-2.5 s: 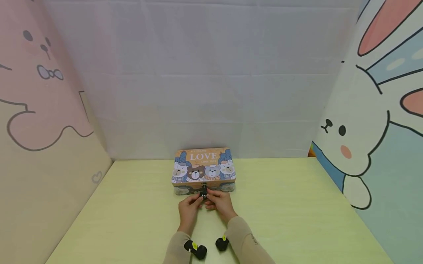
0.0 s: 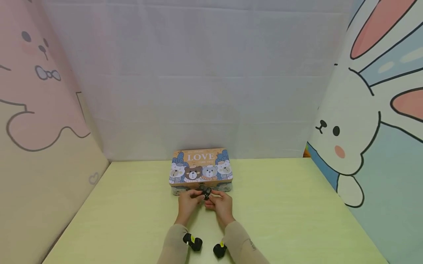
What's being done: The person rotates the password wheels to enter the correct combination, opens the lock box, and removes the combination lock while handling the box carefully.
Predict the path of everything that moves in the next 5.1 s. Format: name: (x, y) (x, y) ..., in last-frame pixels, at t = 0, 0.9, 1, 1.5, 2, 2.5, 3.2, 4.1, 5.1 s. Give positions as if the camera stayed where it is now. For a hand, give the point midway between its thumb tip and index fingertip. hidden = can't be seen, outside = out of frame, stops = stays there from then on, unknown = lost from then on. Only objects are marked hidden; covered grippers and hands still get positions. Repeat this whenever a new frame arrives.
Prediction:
small black combination padlock: (207, 194) (215, 198) (217, 199) (223, 203) (231, 212) (239, 221) (247, 234) (248, 239) (247, 240)
left hand: (202, 195) (211, 200) (212, 201) (220, 205) (228, 215) (237, 225) (244, 238) (246, 246) (245, 247)
right hand: (208, 194) (217, 195) (218, 196) (225, 200) (232, 209) (240, 216) (248, 230) (248, 236) (248, 236)

